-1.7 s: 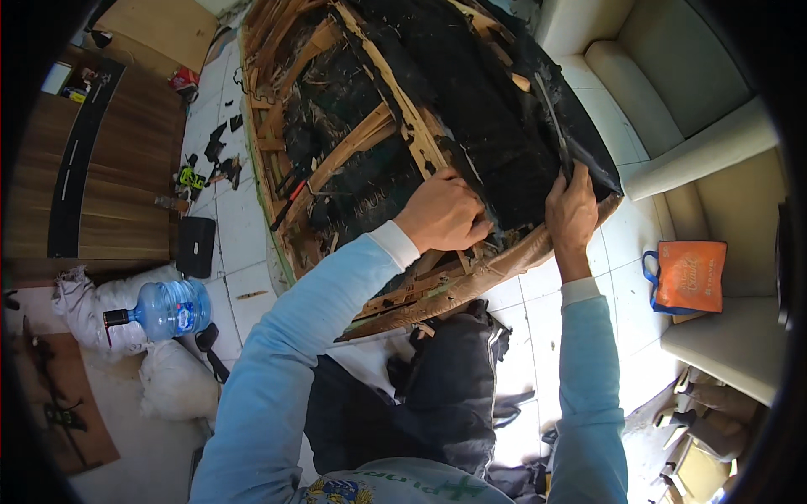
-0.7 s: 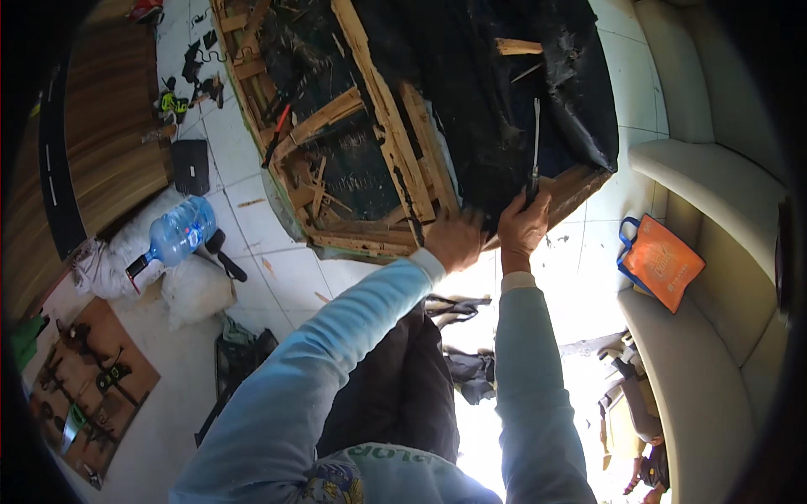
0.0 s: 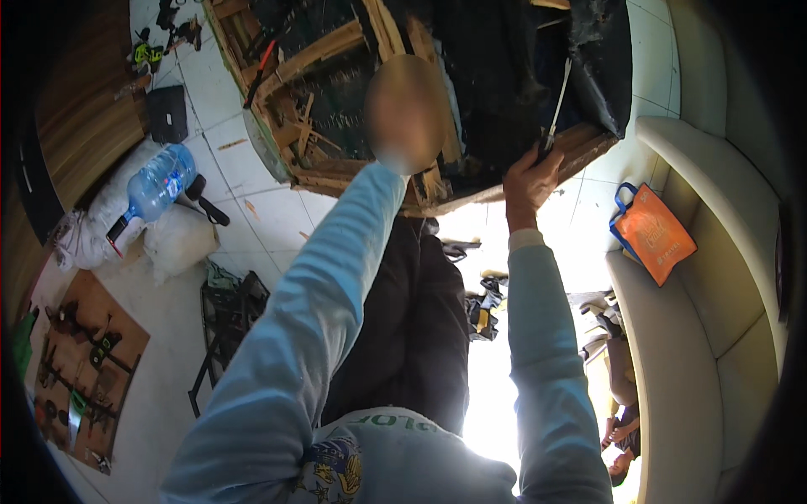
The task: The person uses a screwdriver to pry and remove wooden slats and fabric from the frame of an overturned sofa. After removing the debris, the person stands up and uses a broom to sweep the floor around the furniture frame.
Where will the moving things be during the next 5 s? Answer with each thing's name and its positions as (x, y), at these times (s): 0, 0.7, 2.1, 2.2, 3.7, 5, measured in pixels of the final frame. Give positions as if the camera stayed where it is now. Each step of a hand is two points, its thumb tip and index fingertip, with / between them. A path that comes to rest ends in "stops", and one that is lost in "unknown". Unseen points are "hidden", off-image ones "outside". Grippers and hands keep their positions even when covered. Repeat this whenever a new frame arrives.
long screwdriver with black handle: (556, 113) (570, 106) (223, 298) (245, 309) (112, 189) hidden
left hand: (413, 80)/(392, 75) (424, 77)/(387, 71) (237, 304)/(240, 309) (258, 321)/(257, 323) (115, 191)/(118, 198) unknown
right hand: (533, 145)/(545, 144) (542, 139)/(558, 135) (281, 308)/(287, 287) (322, 301)/(329, 283) (211, 75)/(207, 90) unknown

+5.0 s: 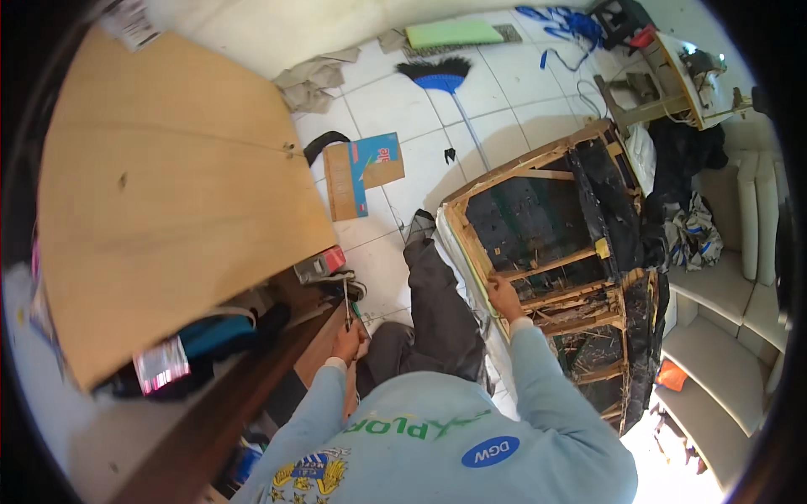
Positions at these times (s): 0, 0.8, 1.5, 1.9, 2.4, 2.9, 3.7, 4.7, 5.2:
long screwdriver with black handle: (347, 311) (339, 209) (361, 210) (362, 224) (346, 217) (332, 217) (339, 218) (296, 235) (331, 245)
blue broom with long pale handle: (467, 123) (474, 137) (473, 74) (496, 86) (496, 86) (475, 133) (474, 121) (453, 280) (385, 257)
left hand: (355, 320)/(359, 326) (352, 218)/(350, 221) (367, 222)/(364, 223) (368, 228)/(361, 236) (351, 224)/(344, 233) (341, 222)/(337, 232) (348, 224)/(343, 230) (310, 241)/(306, 259) (341, 251)/(334, 258)
right hand: (487, 284)/(491, 278) (491, 173)/(497, 173) (474, 87)/(482, 90) (459, 171)/(470, 168) (455, 190)/(457, 193) (461, 175)/(478, 172) (457, 173)/(473, 171) (470, 380)/(478, 362) (455, 411)/(455, 397)

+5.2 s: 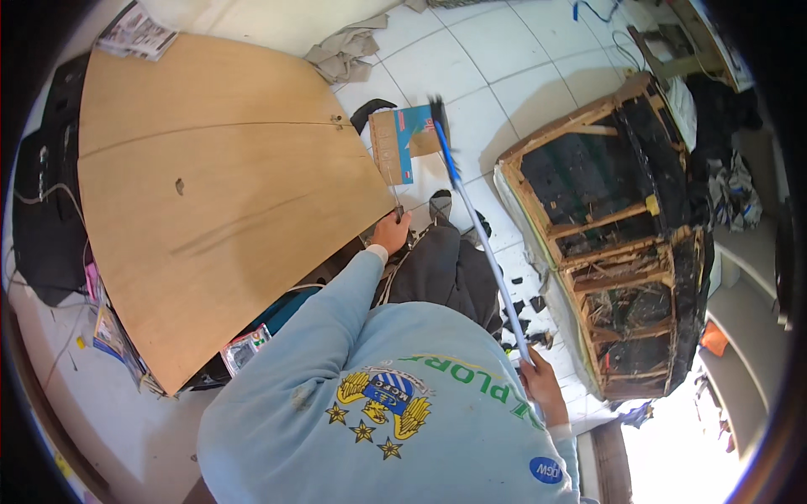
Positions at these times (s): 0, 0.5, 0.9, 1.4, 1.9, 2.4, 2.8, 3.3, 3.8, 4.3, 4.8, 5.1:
long screwdriver with black handle: (397, 208) (357, 234) (361, 231) (375, 202) (406, 216) (414, 244) (418, 239) (408, 214) (428, 183) (489, 253) stops
blue broom with long pale handle: (479, 229) (389, 127) (472, 120) (479, 248) (551, 370) (580, 445) (545, 387) (567, 407) (574, 451) (551, 410) (549, 447) (563, 473)
long black fabric strip: (367, 111) (367, 110) (434, 81) (431, 165) (504, 273) (545, 354) stops
left hand: (409, 213)/(400, 219) (370, 235)/(367, 249) (371, 233)/(367, 245) (387, 210)/(379, 222) (418, 230)/(403, 236) (426, 258)/(410, 259) (428, 257)/(411, 256) (413, 232)/(394, 232) (439, 194)/(418, 195) (494, 269)/(469, 261) (493, 262)/(469, 258) (489, 267)/(469, 261)
right hand: (521, 363)/(521, 349) (411, 154)/(417, 149) (489, 157)/(487, 159) (480, 300)/(487, 292) (513, 382)/(514, 378) (521, 436)/(521, 429) (494, 348)/(491, 332) (514, 390)/(517, 382) (491, 404)/(488, 391) (504, 364)/(500, 362) (491, 401)/(494, 394) (485, 432)/(496, 421)

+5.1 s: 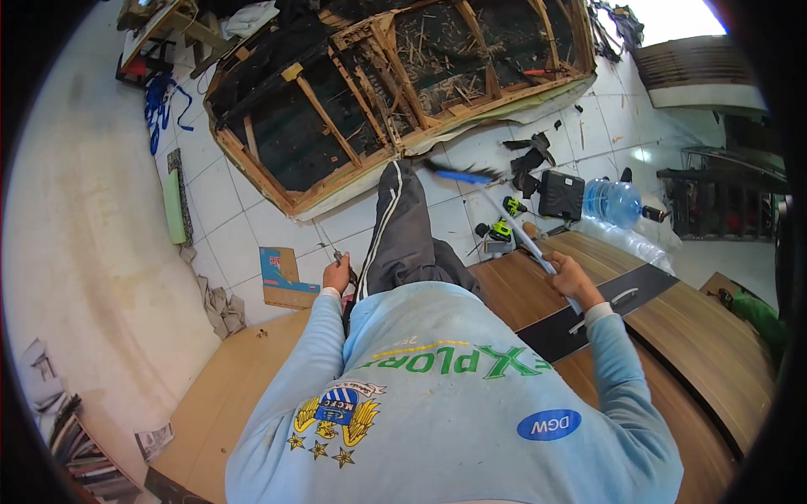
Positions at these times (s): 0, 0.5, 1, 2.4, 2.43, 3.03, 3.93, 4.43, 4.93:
long screwdriver with black handle: (334, 252) (307, 240) (312, 191) (370, 92) (368, 90) (344, 95) (341, 89) (374, 92) (331, 92)
blue broom with long pale handle: (517, 227) (521, 198) (497, 223) (495, 257) (499, 254) (489, 255) (449, 278) (480, 236) (452, 251)
left hand: (346, 253)/(346, 269) (318, 239)/(321, 258) (322, 198)/(315, 215) (372, 102)/(355, 102) (368, 99)/(351, 102) (349, 104)/(331, 109) (343, 98)/(325, 104) (374, 103)/(354, 111) (334, 102)/(315, 108)
right hand: (549, 278)/(543, 257) (540, 227)/(534, 222) (504, 295)/(508, 280) (417, 299)/(434, 302) (421, 296)/(437, 299) (422, 304)/(438, 309) (411, 303)/(422, 303) (433, 267)/(445, 266) (410, 272)/(419, 274)

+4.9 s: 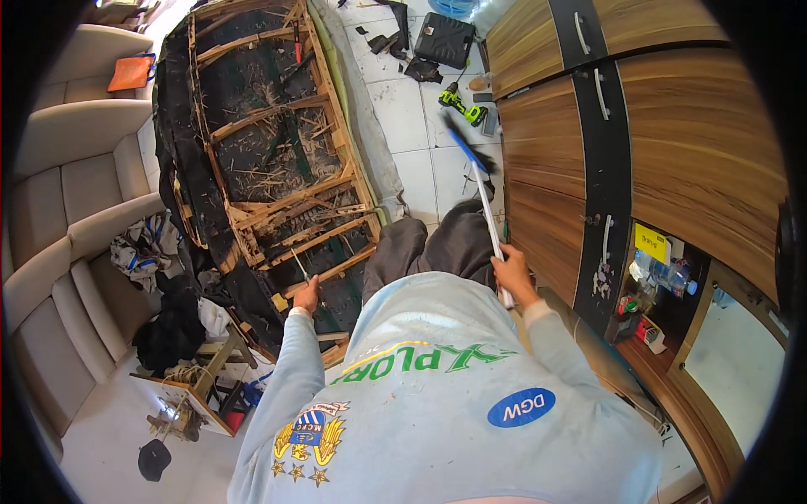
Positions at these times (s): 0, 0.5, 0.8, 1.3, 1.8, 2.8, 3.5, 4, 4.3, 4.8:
long screwdriver with black handle: (305, 273) (298, 242) (300, 260) (337, 237) (360, 236) (374, 271) (237, 160) (300, 127) (297, 107) (303, 125)
blue broom with long pale handle: (485, 205) (467, 189) (426, 154) (449, 155) (448, 42) (402, 8) (374, 19) outside outside (422, 19)
long black fabric strip: (398, 15) (398, 15) (398, 15) (398, 15) (398, 15) (398, 15) outside outside hidden hidden
left hand: (316, 273)/(318, 288) (310, 246)/(315, 261) (312, 262)/(317, 278) (347, 244)/(352, 261) (377, 230)/(387, 249) (381, 260)/(393, 273) (247, 156)/(257, 178) (312, 119)/(317, 147) (310, 98)/(321, 122) (316, 115)/(327, 139)
right hand: (493, 256)/(498, 244) (483, 237)/(485, 227) (455, 192)/(451, 187) (488, 156)/(484, 159) (504, 61)/(493, 59) (460, 28)/(451, 20) (413, 46)/(407, 41) outside outside (500, 23)/(483, 20)

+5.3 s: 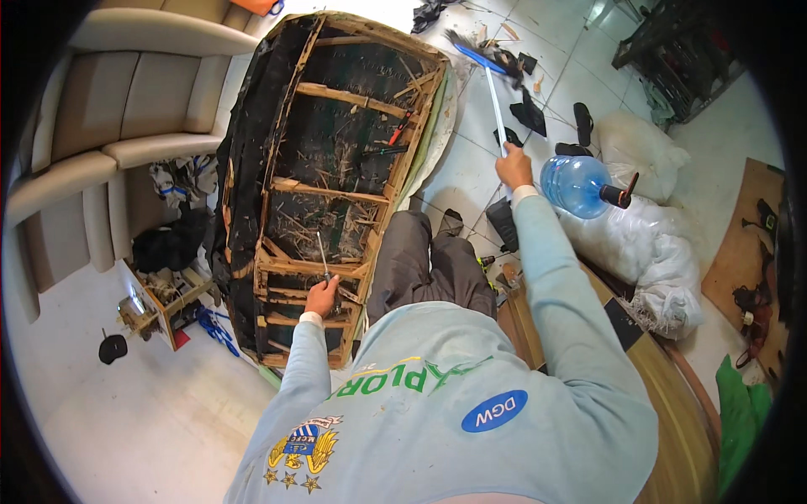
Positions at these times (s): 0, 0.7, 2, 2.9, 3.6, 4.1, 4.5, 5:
long screwdriver with black handle: (325, 267) (344, 199) (376, 92) (496, 109) (575, 133) (632, 172) (569, 66) (555, 92)
blue broom with long pale handle: (497, 111) (502, 160) (524, 4) outside (562, 31) outside outside outside
pile of black fabric scraps: (431, 13) (431, 13) (431, 13) outside outside outside outside outside
left hand: (335, 274)/(332, 288) (348, 217)/(341, 229) (390, 96)/(385, 119) (508, 103)/(517, 128) (575, 122)/(589, 137) (625, 153)/(636, 153) (574, 53)/(591, 68) (566, 80)/(585, 94)
right hand: (504, 160)/(508, 146) (498, 161)/(498, 165) (547, 27)/(542, 33) outside outside outside outside outside

